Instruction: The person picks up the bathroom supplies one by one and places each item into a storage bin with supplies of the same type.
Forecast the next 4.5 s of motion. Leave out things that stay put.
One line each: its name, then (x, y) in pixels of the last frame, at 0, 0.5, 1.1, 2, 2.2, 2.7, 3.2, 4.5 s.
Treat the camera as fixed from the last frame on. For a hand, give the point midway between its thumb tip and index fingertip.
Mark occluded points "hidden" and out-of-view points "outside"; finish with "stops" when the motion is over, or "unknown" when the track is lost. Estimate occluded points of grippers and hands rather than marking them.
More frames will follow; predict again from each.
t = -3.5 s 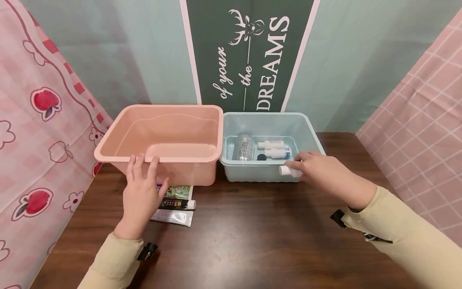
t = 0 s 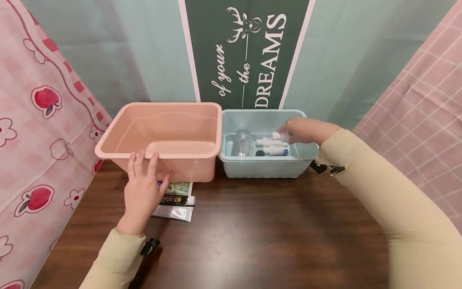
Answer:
small clear bottle with white cap: (282, 136) (281, 134) (279, 128) (272, 124) (273, 122) (273, 121) (271, 139) hidden
right hand: (289, 136) (289, 134) (287, 129) (276, 126) (278, 123) (274, 126) unknown

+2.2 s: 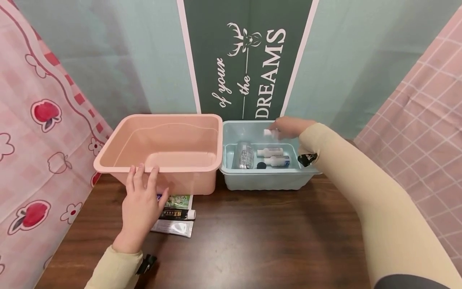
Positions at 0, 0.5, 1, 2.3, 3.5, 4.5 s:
small clear bottle with white cap: (274, 133) (274, 133) (272, 150) hidden hidden hidden

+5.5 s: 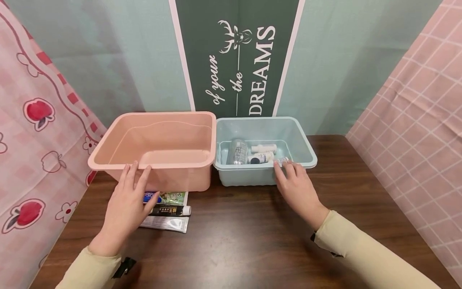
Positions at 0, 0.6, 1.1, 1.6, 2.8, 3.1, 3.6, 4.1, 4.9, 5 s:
white and silver toothpaste tube: (163, 223) (163, 223) (163, 223) (163, 222) (159, 214) (158, 212) (154, 203) (152, 198) (147, 187) (146, 185)
left hand: (155, 180) (155, 194) (156, 212) (154, 227) (146, 219) (144, 216) (138, 207) (135, 200) (126, 191) (125, 189)

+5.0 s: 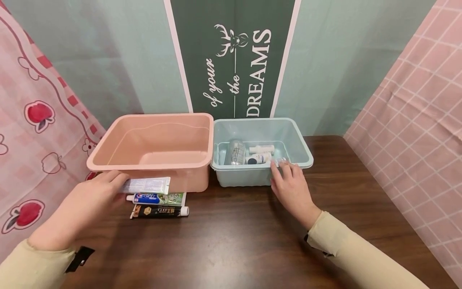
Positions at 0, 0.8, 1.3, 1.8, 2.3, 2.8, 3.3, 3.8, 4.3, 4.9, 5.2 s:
white and silver toothpaste tube: (144, 185) (141, 172) (144, 163) (146, 159) (148, 153) (147, 146) (153, 141) (157, 141) (160, 135) (160, 129) (164, 122)
left hand: (124, 188) (120, 177) (125, 168) (128, 163) (131, 159) (132, 151) (137, 146) (141, 144) (145, 139) (147, 130) (151, 124)

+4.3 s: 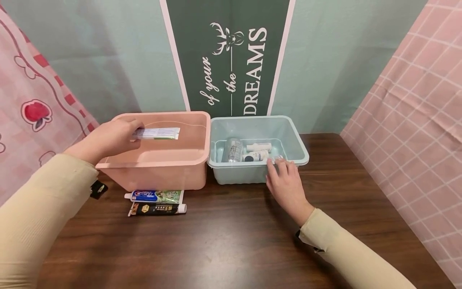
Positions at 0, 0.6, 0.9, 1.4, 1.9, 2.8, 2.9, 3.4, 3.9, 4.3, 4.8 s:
white and silver toothpaste tube: (157, 133) (157, 127) (160, 121) (163, 113) (163, 111) (167, 120) (169, 119) (166, 151) stops
left hand: (141, 137) (144, 129) (147, 122) (152, 115) (151, 113) (156, 120) (158, 119) (156, 106) (151, 108) (154, 115) (156, 117)

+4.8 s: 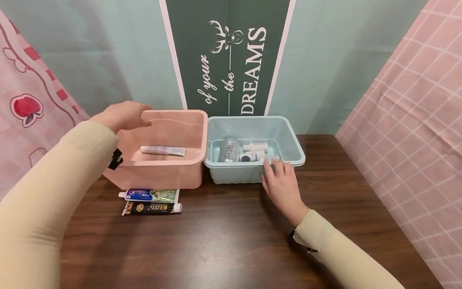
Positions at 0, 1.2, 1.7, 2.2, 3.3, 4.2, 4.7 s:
left hand: (152, 116) (141, 123) (140, 128) (136, 132) (131, 143) (134, 154) (138, 163)

